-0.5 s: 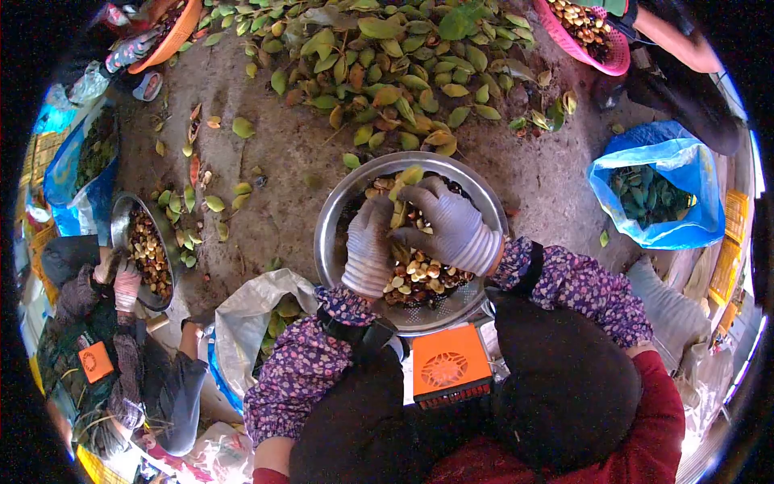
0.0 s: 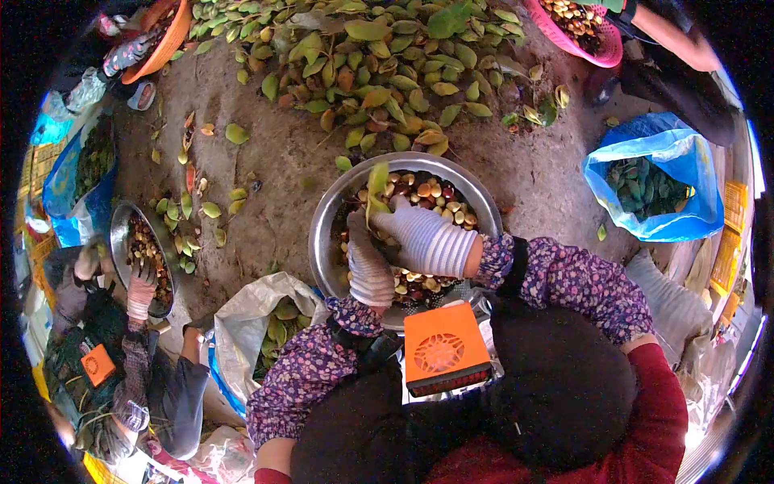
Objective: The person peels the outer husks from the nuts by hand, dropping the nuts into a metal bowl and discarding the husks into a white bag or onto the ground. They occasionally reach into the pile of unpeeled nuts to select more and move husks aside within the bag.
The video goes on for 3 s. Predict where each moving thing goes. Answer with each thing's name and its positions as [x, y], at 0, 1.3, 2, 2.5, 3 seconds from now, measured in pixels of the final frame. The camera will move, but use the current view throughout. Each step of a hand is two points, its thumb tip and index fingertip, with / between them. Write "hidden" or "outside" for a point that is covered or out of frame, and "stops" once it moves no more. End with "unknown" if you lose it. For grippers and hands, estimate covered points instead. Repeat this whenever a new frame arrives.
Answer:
green nut husk: [377, 197] [390, 238] [386, 252] [284, 317] hidden
pale peeled nut: hidden hidden [398, 254] [431, 249] hidden
left hand: [372, 206]/[382, 198] [368, 212]/[381, 222] [377, 244]/[372, 250] [281, 339]/[276, 334] [286, 374]/[279, 369]
right hand: [390, 248]/[377, 223] [397, 230]/[391, 206] [393, 272]/[383, 255] [429, 255]/[412, 242] [448, 145]/[442, 125]

